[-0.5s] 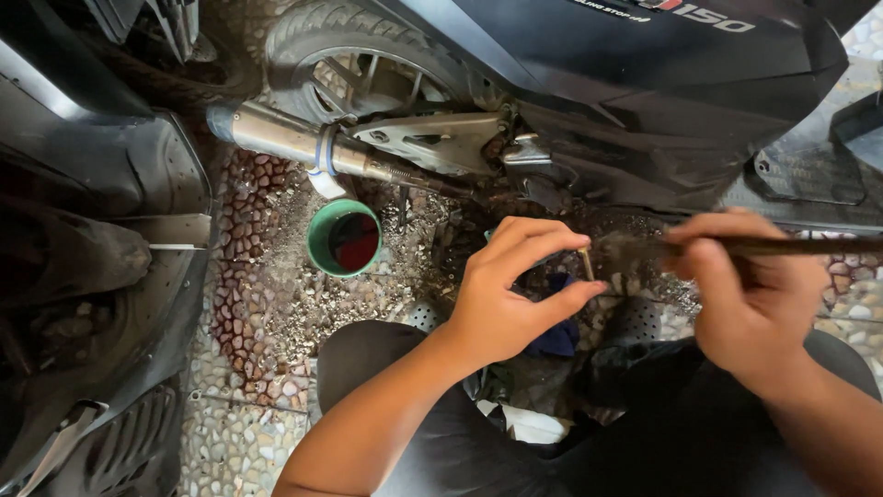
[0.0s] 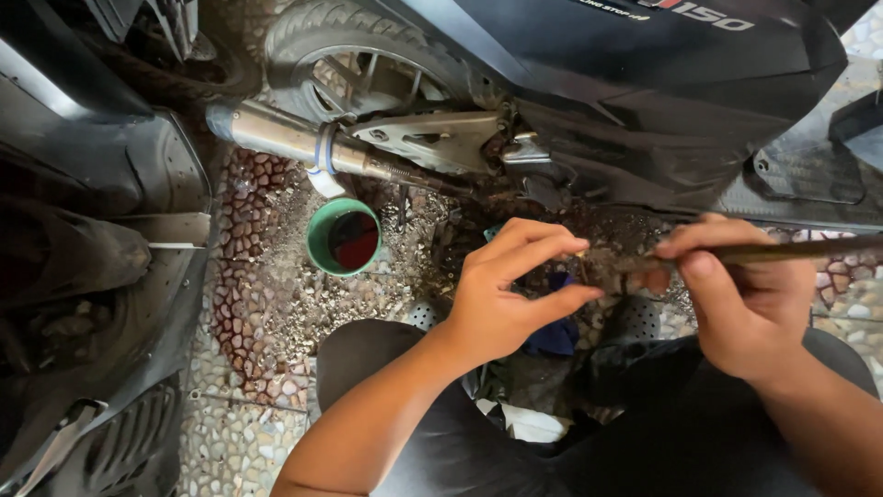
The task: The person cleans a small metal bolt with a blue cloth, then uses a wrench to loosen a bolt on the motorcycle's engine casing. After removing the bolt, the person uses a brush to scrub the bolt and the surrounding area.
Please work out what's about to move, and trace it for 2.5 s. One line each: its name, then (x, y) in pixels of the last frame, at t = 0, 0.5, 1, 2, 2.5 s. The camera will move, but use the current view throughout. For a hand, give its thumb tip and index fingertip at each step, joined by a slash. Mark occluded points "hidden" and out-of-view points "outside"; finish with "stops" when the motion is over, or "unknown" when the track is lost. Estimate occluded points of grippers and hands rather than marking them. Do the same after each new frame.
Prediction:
small metal bolt: (582, 269) (585, 271) (597, 281) (585, 266) (588, 278)
brush with long dark handle: (752, 254) (750, 283) (684, 258) (756, 267) (729, 260)
left hand: (591, 296)/(583, 242) (589, 293)/(579, 243) (597, 307)/(593, 259) (593, 285)/(581, 242) (598, 300)/(583, 255)
right hand: (699, 255)/(678, 248) (690, 266)/(680, 257) (629, 272)/(606, 266) (722, 255)/(703, 237) (679, 258)/(662, 250)

